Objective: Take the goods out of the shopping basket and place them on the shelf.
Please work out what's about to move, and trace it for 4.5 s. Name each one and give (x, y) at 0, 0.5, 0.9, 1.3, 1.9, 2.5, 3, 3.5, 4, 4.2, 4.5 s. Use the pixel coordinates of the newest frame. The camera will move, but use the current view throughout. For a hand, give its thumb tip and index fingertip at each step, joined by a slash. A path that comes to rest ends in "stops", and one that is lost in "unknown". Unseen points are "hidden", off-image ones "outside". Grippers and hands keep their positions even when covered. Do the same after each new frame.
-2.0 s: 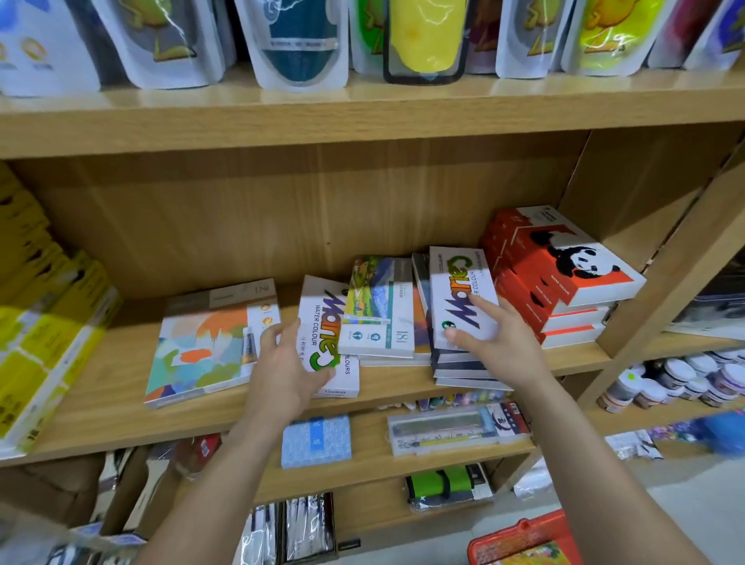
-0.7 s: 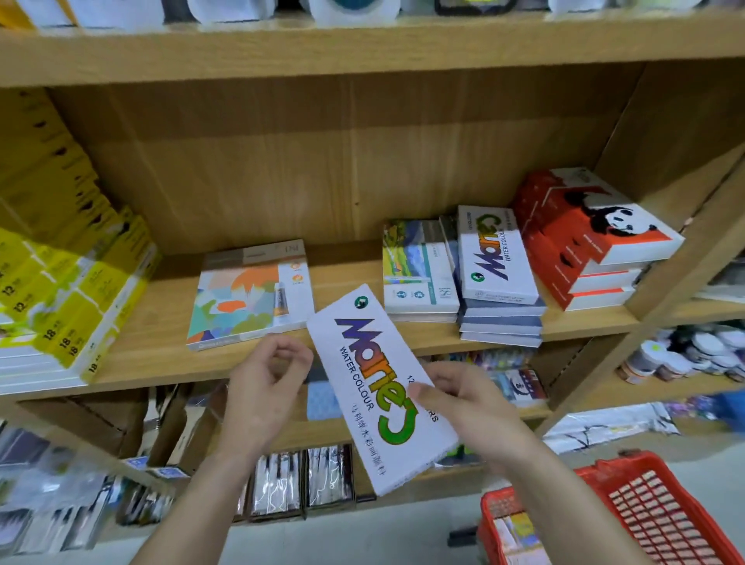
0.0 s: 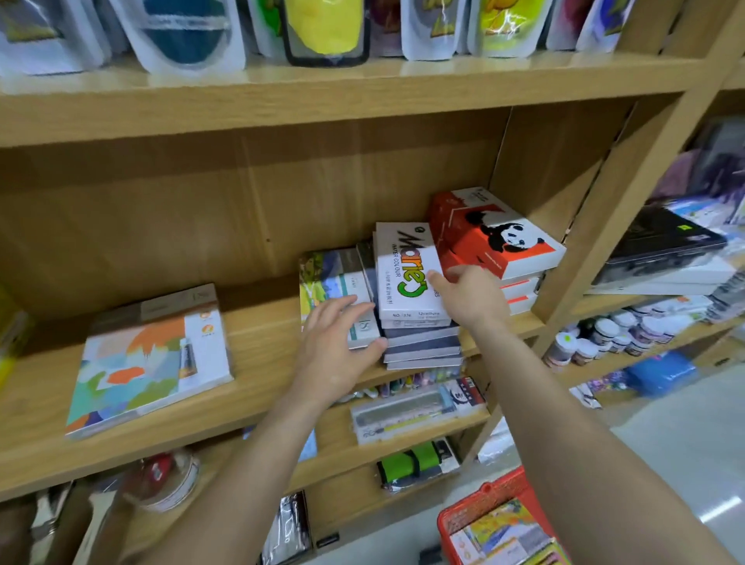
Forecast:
white paint box with orange and blue landscape art: (475, 545) (475, 545) (475, 545) (483, 549) outside outside outside outside outside outside (588, 545)
stack of yellow and pink paint boxes: (514, 534) (514, 534) (514, 534) (514, 534) (514, 534) outside outside outside (656, 539) (641, 529) (526, 515)
left hand: (383, 338)/(370, 306) (499, 510)/(496, 498) (503, 512)/(502, 493) (502, 484)/(511, 477) (534, 536)/(540, 533) outside/(514, 555) outside/(524, 557) outside/(539, 540) (589, 544)/(561, 479) (592, 527)/(554, 455) (523, 507)/(474, 425)
right hand: (432, 269)/(435, 297) (593, 528)/(600, 548) outside (524, 520)/(535, 524) outside outside outside outside outside outside (616, 456)/(591, 462)

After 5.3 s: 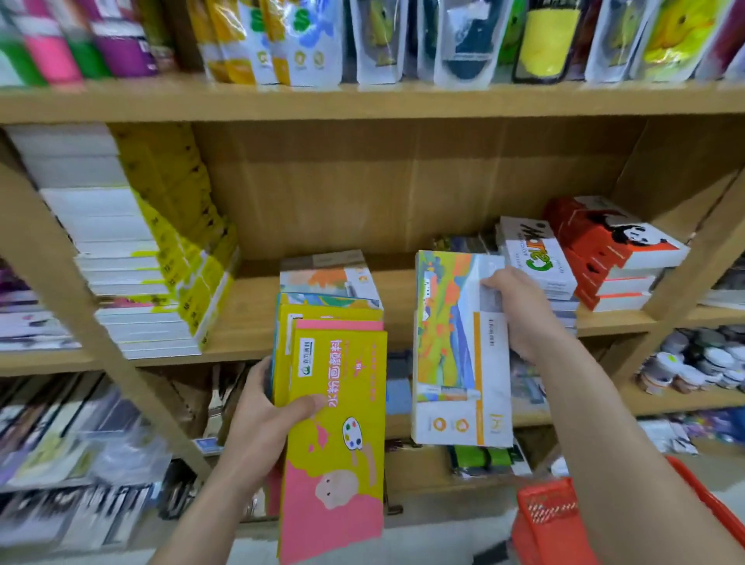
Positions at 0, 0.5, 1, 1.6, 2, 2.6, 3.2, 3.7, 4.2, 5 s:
white paint box with orange and blue landscape art: (461, 347) (473, 263) (494, 255) stops
stack of yellow and pink paint boxes: (333, 425) (346, 349) (367, 313) (400, 296) (387, 298) (374, 280) (421, 263) (442, 263) (435, 261) (433, 261)
square paint box with pastel abstract art: (329, 280) (329, 280) (329, 280) (329, 280) (290, 293) (277, 297) stops
left hand: (322, 399)/(288, 356) (330, 331)/(309, 311) (348, 295)/(333, 285) (371, 244)/(380, 259) (298, 313)/(297, 295) (369, 318)/(351, 283) (413, 300)/(392, 269) (440, 307)/(418, 272) (427, 287)/(407, 264) (421, 304)/(403, 271)
right hand: (485, 278)/(486, 282) (488, 223)/(486, 226) (431, 245)/(431, 241) (409, 312)/(402, 305) (390, 300)/(398, 306) (401, 295)/(398, 299) (524, 308)/(570, 306) (545, 300)/(583, 297) (473, 285)/(479, 269) (484, 286)/(492, 276)

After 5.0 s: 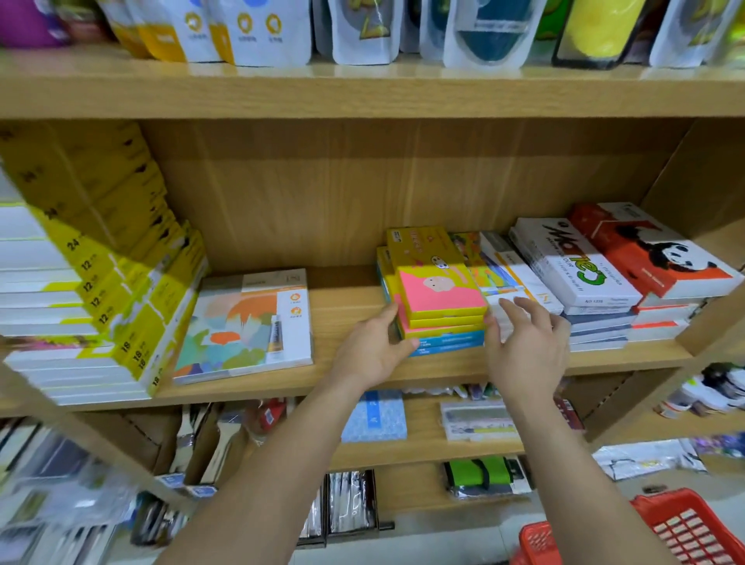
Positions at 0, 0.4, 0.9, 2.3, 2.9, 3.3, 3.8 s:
square paint box with pastel abstract art: (246, 323) (248, 321) (273, 336) (281, 234) stops
left hand: (418, 338)/(398, 295) (239, 380)/(199, 355) (240, 372)/(208, 354) (314, 337)/(301, 314) (442, 330)/(437, 289) (438, 329)/(442, 288) (433, 336)/(418, 291)
right hand: (495, 318)/(504, 305) (299, 347)/(306, 327) (299, 325)/(314, 336) (342, 325)/(350, 296) (500, 324)/(505, 303) (499, 328)/(511, 307) (501, 324)/(514, 298)

